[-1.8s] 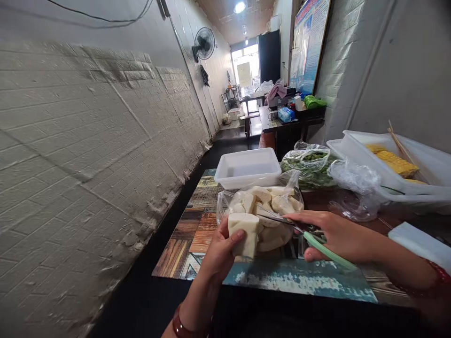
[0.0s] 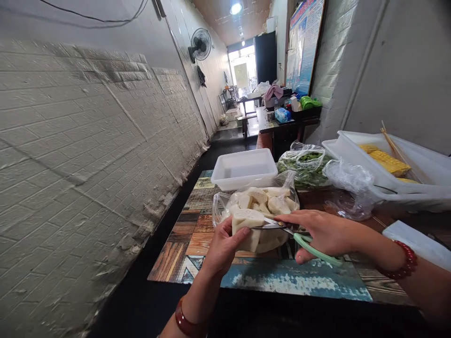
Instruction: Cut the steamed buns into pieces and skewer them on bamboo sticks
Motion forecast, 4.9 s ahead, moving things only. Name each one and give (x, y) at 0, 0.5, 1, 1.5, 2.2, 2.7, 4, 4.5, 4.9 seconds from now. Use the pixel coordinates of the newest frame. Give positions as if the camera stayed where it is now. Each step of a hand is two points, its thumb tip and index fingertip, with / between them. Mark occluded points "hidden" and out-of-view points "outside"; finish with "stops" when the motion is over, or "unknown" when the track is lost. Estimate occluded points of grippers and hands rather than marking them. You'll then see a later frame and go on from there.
green-handled scissors: (290, 231) (289, 233) (290, 234) (287, 233) (279, 231) (273, 230) (262, 228) (280, 231) (274, 240)
white steamed bun: (247, 229) (249, 231) (248, 232) (246, 229) (243, 229) (242, 230) (226, 231) (230, 224) (225, 238)
left hand: (250, 230)/(251, 218) (253, 231)/(256, 222) (252, 230)/(255, 221) (246, 227)/(250, 217) (244, 224)/(249, 219) (241, 223)/(248, 219) (222, 221)/(230, 219) (232, 228)/(230, 213) (226, 239)/(224, 226)
right hand: (295, 266)/(273, 218) (292, 262)/(272, 225) (290, 250)/(281, 239) (287, 259)/(273, 223) (275, 250)/(267, 233) (272, 255)/(261, 222) (261, 245)/(271, 243) (276, 252)/(271, 226) (270, 261)/(275, 248)

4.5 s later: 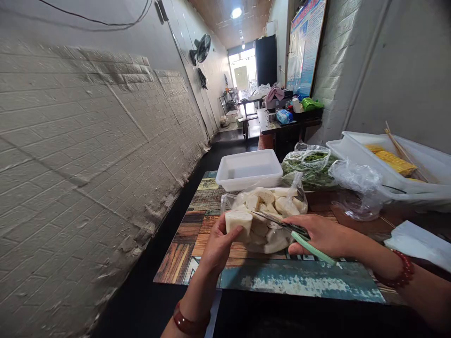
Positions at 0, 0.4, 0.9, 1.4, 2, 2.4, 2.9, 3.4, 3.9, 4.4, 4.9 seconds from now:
green-handled scissors: (290, 231) (284, 241) (302, 239) (297, 237) (297, 236) (297, 233) (297, 233) (291, 232) stops
white steamed bun: (239, 224) (234, 238) (246, 227) (252, 225) (253, 224) (253, 225) (253, 225) (253, 223) (251, 225) (255, 224) (256, 225)
left hand: (242, 228)/(238, 213) (236, 239)/(232, 227) (249, 228)/(245, 213) (258, 229)/(255, 214) (259, 226)/(256, 213) (258, 225)/(256, 214) (255, 225)/(258, 216) (256, 225)/(257, 214) (255, 225)/(259, 218) (254, 220)/(258, 215) (255, 221)/(261, 216)
right hand: (288, 253)/(279, 227) (281, 262)/(284, 249) (303, 267)/(288, 229) (301, 274)/(281, 222) (301, 274)/(281, 222) (295, 255)/(285, 236) (297, 258)/(283, 230) (292, 260)/(276, 218) (290, 250)/(283, 236) (291, 255)/(278, 223) (293, 262)/(275, 224)

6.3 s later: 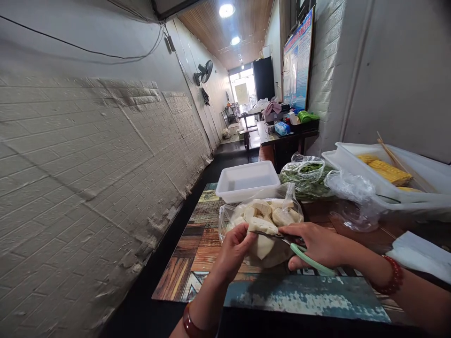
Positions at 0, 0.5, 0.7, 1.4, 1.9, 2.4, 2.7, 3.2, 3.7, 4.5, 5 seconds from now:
green-handled scissors: (288, 243) (285, 239) (284, 237) (296, 235) (302, 247) (303, 249) (300, 250) (295, 247) stops
white steamed bun: (262, 241) (260, 239) (259, 238) (245, 241) (246, 233) (247, 236) (250, 234) (252, 234) (252, 233) (255, 237) (255, 237)
left hand: (258, 232)/(262, 232) (257, 226)/(262, 228) (258, 225)/(261, 229) (244, 247)/(242, 230) (247, 235)/(243, 218) (247, 242)/(247, 224) (251, 238)/(253, 224) (255, 240)/(254, 226) (255, 238)/(255, 222) (259, 247)/(260, 231) (259, 243)/(262, 236)
right hand: (289, 269)/(275, 233) (285, 254)/(277, 244) (284, 253)/(281, 247) (295, 253)/(287, 235) (302, 266)/(290, 238) (307, 281)/(291, 239) (304, 286)/(286, 237) (298, 279)/(283, 234) (297, 270)/(285, 244) (301, 283)/(280, 229) (296, 270)/(284, 245)

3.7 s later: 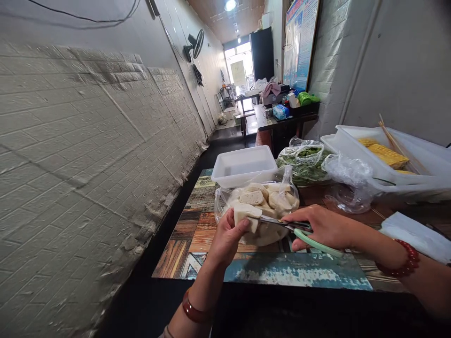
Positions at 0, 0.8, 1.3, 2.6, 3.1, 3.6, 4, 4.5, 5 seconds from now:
green-handled scissors: (290, 227) (290, 229) (291, 229) (289, 229) (288, 227) (289, 227) (285, 225) (282, 219) (295, 223)
white steamed bun: (247, 217) (250, 220) (250, 220) (257, 220) (254, 222) (255, 221) (257, 223) (254, 214) (245, 211)
left hand: (250, 222)/(250, 206) (254, 230)/(256, 214) (254, 226)/(257, 219) (254, 223)/(260, 217) (248, 216)/(257, 212) (250, 216)/(257, 214) (254, 215)/(260, 218) (251, 208)/(256, 210) (247, 213)/(246, 204)
right hand: (291, 250)/(279, 227) (294, 261)/(275, 213) (290, 250)/(278, 228) (288, 254)/(275, 217) (287, 242)/(280, 232) (291, 250)/(279, 223) (282, 241)/(274, 230) (279, 229)/(288, 232) (293, 245)/(282, 220)

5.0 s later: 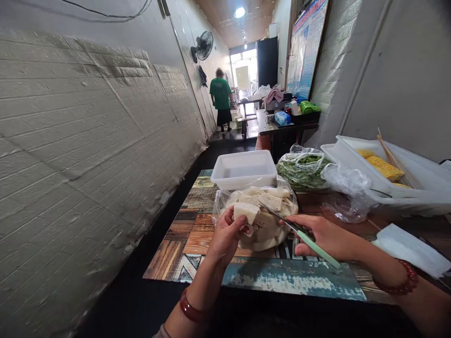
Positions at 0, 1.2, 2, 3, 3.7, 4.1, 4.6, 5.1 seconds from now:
green-handled scissors: (294, 228) (292, 232) (288, 234) (286, 231) (283, 231) (285, 231) (285, 231) (279, 229)
white steamed bun: (245, 213) (249, 214) (248, 216) (251, 216) (249, 219) (250, 220) (252, 223) (251, 224)
left hand: (248, 216)/(246, 206) (251, 218)/(249, 208) (252, 218)/(251, 215) (249, 219)/(248, 217) (248, 219)/(250, 221) stops
right hand: (291, 251)/(281, 224) (291, 253)/(281, 226) (285, 250)/(278, 234) (289, 251)/(277, 225) (280, 250)/(271, 234) (282, 247)/(279, 241) (286, 249)/(274, 228) (277, 250)/(270, 229)

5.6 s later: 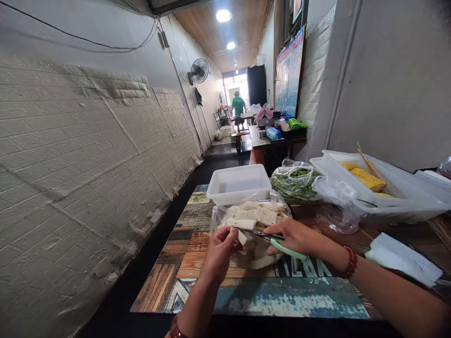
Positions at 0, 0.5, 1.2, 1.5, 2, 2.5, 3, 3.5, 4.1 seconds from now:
green-handled scissors: (271, 238) (268, 237) (306, 243) (306, 244) (286, 203) (292, 187) (294, 189) (303, 193) (315, 216)
white steamed bun: (242, 237) (223, 229) (223, 227) (223, 227) hidden hidden hidden hidden hidden
left hand: (240, 227)/(241, 235) (221, 229)/(220, 224) (218, 235)/(218, 231) (217, 233)/(213, 235) (222, 220)/(215, 222) (209, 206)/(205, 203) (278, 277)/(278, 252) (269, 274)/(272, 272) (271, 294)/(269, 286)
right hand: (267, 254)/(267, 247) (263, 252)/(268, 250) (297, 257)/(291, 241) (296, 253)/(291, 240) (279, 209)/(283, 194) (282, 196)/(284, 187) (281, 198)/(286, 190) (288, 201)/(290, 193) (298, 222)/(302, 213)

